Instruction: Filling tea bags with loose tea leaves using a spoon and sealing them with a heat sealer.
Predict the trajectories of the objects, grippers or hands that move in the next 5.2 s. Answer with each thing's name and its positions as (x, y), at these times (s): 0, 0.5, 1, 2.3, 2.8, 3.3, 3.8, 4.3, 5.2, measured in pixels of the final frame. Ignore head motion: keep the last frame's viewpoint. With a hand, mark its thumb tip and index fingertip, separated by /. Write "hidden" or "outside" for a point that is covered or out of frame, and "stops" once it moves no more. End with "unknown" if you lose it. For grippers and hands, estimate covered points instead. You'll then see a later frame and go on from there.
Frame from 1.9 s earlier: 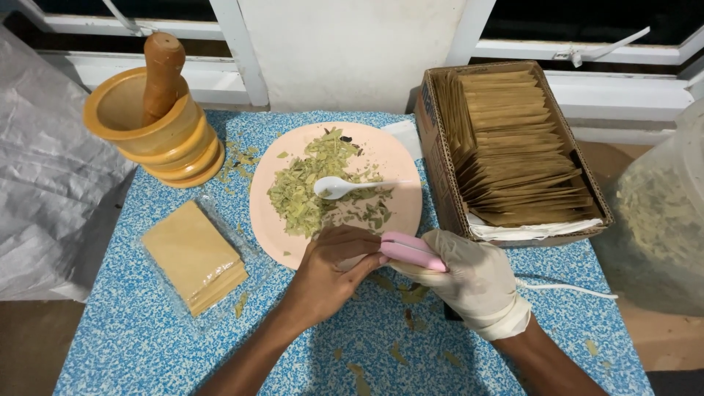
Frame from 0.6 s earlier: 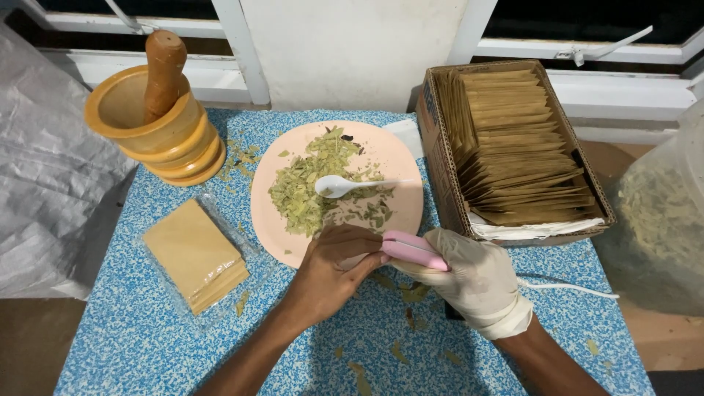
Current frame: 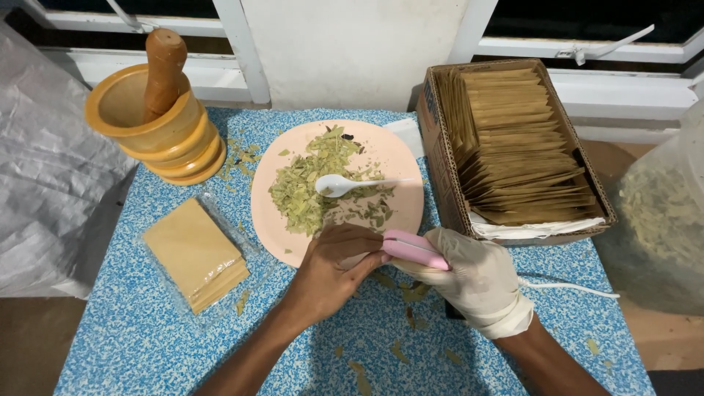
pink heat sealer: (428, 253) (428, 253) (427, 254) (430, 253) (430, 254) (430, 255) (424, 261) (504, 295) (556, 306)
white tea bag: (357, 260) (357, 260) (357, 260) (358, 260) (358, 260) (357, 260) (356, 260) (385, 246) (384, 243)
left hand: (387, 260)/(388, 246) (386, 260)/(387, 244) (387, 260)/(387, 246) (386, 261)/(387, 245) (387, 260)/(386, 245) (387, 261)/(387, 246) (386, 257)/(389, 244) (381, 249)/(383, 237) (377, 246)/(379, 236)
right hand: (395, 265)/(432, 261) (397, 265)/(427, 258) (399, 266)/(427, 258) (397, 264)/(431, 258) (398, 265)/(429, 255) (396, 265)/(429, 256) (403, 264)/(431, 259) (454, 304)/(465, 224) (512, 316)/(528, 255)

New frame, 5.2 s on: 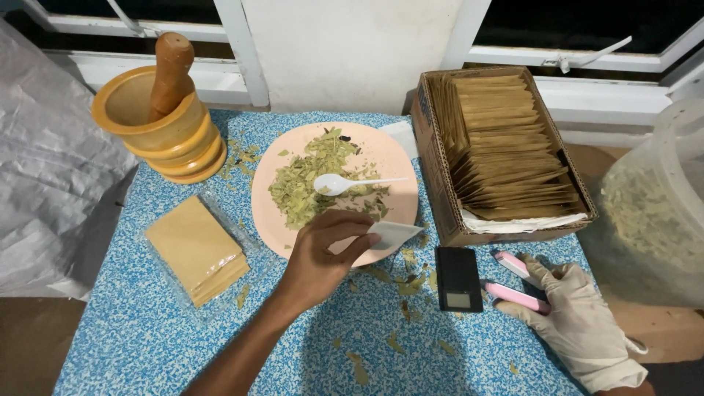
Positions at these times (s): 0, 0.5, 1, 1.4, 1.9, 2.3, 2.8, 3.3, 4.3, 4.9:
white tea bag: (381, 238) (378, 233) (368, 215) (374, 221) (370, 233) (372, 239) (370, 234) (341, 211) stops
left hand: (375, 240)/(377, 230) (371, 237)/(373, 225) (359, 222)/(359, 221) (373, 235)/(372, 218) (380, 249)/(375, 222) (372, 246)/(377, 241) (368, 237)/(370, 236) (347, 219)/(347, 216) (339, 213)/(340, 209) (339, 215)/(342, 212)
right hand: (503, 309)/(518, 252) (464, 311)/(485, 219) (349, 222)/(356, 201) (380, 221)/(367, 221) (367, 233)/(369, 227) (354, 236)/(352, 226) (350, 234)/(356, 235) (351, 250)/(368, 253) (305, 297)/(301, 293) (246, 317)/(238, 315)

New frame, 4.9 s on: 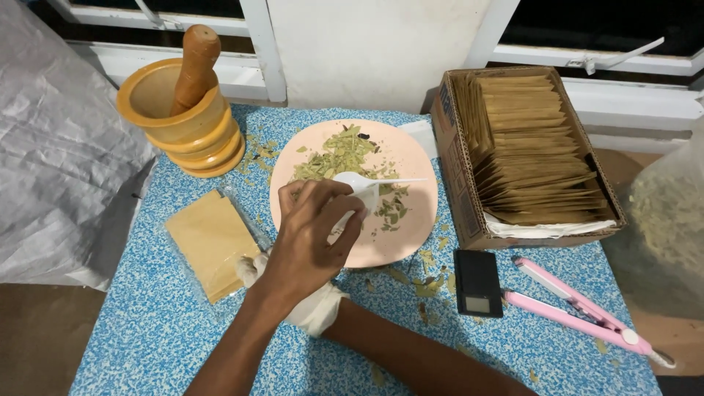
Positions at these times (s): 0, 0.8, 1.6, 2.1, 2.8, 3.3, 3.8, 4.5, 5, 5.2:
white tea bag: (357, 205) (353, 207) (388, 235) stops
brown paper envelope: (212, 242) (357, 294) (400, 279) (397, 273) (395, 275) (396, 280) (395, 279) (395, 274) stops
left hand: (359, 213)/(362, 210) (360, 217)/(357, 214) (391, 250)/(389, 249) (391, 248)/(389, 246) (389, 253)/(384, 253) (393, 245)/(390, 252) (393, 247)/(393, 249) (390, 255)/(386, 257) stops
right hand: (259, 312)/(251, 309) (393, 267)/(384, 268) (400, 249)/(395, 243) (410, 248)/(407, 243) (406, 252)/(403, 247) (406, 253)/(405, 245) (404, 253)/(403, 244) (403, 254)/(403, 248) (405, 257)/(402, 251) (420, 255)/(414, 259)

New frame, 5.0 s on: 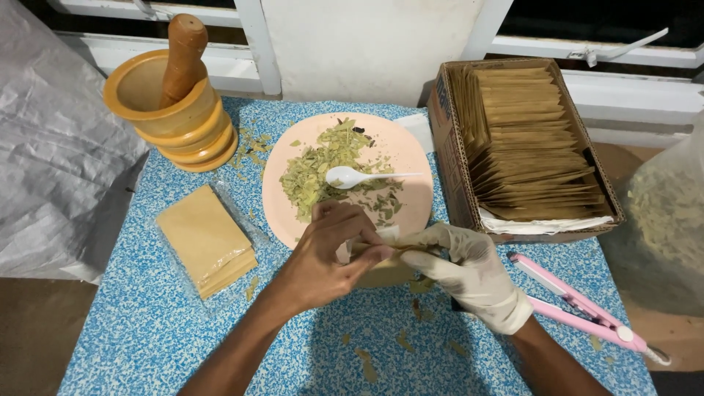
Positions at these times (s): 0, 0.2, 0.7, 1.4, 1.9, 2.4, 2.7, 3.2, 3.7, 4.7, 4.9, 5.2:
white tea bag: (383, 235) (383, 236) (353, 255) (339, 206) (356, 232) (356, 244) (357, 243) (342, 206) (321, 197) stops
brown paper envelope: (386, 267) (388, 268) (393, 285) (398, 186) (381, 206) (395, 183) (386, 185) (396, 190) (387, 204) stops
left hand: (382, 254)/(376, 255) (381, 256)/(378, 255) (391, 266)/(387, 261) (358, 206)/(351, 206) (391, 233)/(360, 226) (371, 230)/(367, 232) (375, 235)/(370, 234) (352, 206)/(343, 206) (333, 192)/(337, 188) (328, 190)/(340, 197) stops
right hand: (398, 253)/(396, 247) (414, 251)/(408, 255) (402, 262)/(416, 265) (436, 212)/(430, 204) (396, 235)/(417, 227) (398, 230)/(426, 224) (404, 234)/(395, 224) (431, 220)/(439, 201) (433, 219)/(431, 204) (425, 222)/(423, 211) (414, 218)/(417, 212) (410, 220)/(420, 216)

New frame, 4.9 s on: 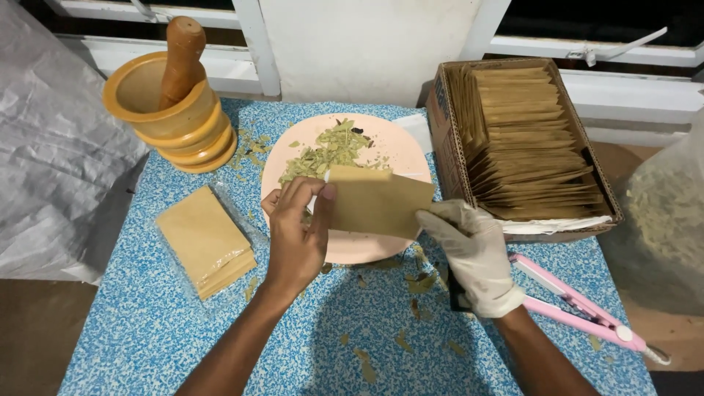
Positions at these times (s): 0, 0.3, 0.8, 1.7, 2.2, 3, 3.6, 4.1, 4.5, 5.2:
white tea bag: (315, 199) (314, 199) (313, 201) (316, 204) (326, 186) (327, 183) (316, 198) (317, 205) (319, 197) (324, 181)
brown paper envelope: (380, 202) (381, 203) (379, 199) (389, 205) (382, 214) (380, 209) (383, 204) (391, 194) (390, 194) (378, 214)
right hand: (412, 218)/(414, 212) (407, 220)/(418, 216) (417, 221)/(420, 205) (423, 209)/(429, 200) (406, 212)/(413, 201) (420, 231)/(406, 230) (402, 220)/(405, 202) (409, 222)/(420, 190) (404, 222)/(415, 188) (404, 220)/(407, 198)

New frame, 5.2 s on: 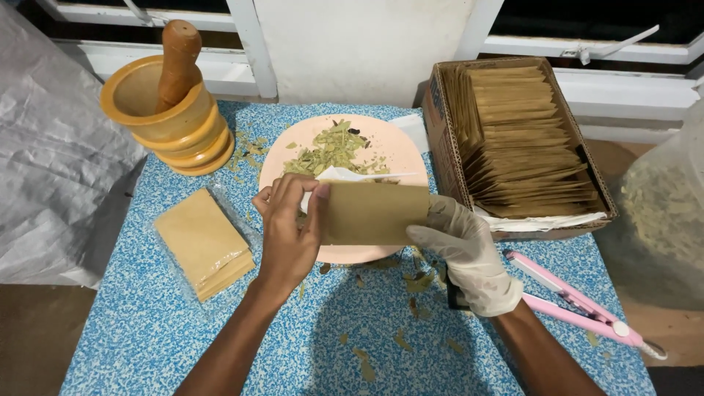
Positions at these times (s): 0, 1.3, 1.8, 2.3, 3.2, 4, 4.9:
white tea bag: (320, 181) (312, 197) (329, 176) (383, 192) (385, 198) stops
brown paper envelope: (374, 213) (375, 206) (365, 237) (359, 233) (360, 238) (362, 239) (364, 243)
left hand: (324, 188)/(326, 192) (328, 190)/(326, 194) (340, 198)/(334, 183) (398, 270)/(378, 198) (396, 297)/(379, 202) (399, 286)/(377, 206) (404, 292)/(380, 208)
right hand: (400, 219)/(402, 197) (408, 230)/(409, 187) (405, 244)/(403, 223) (395, 259)/(375, 229) (400, 257)/(370, 224) (415, 239)/(353, 215) (387, 276)/(348, 235)

